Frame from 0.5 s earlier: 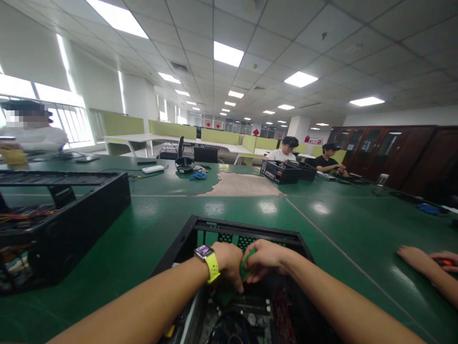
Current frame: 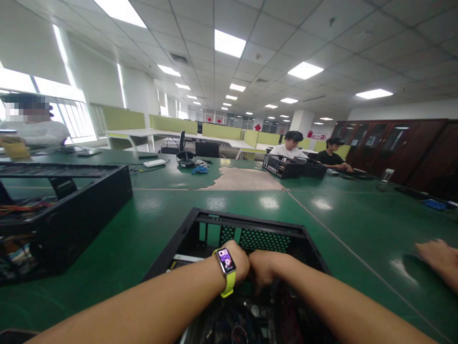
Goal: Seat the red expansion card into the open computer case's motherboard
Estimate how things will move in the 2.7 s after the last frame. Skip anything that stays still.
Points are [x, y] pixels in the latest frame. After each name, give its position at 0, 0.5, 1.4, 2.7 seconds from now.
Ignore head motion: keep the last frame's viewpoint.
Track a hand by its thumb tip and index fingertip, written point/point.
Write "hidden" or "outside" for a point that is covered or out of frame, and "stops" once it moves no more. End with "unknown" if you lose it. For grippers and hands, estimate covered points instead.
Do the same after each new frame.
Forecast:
left hand: [234, 290]/[242, 276] [231, 296]/[241, 277] [235, 293]/[241, 278] [236, 302]/[244, 282]

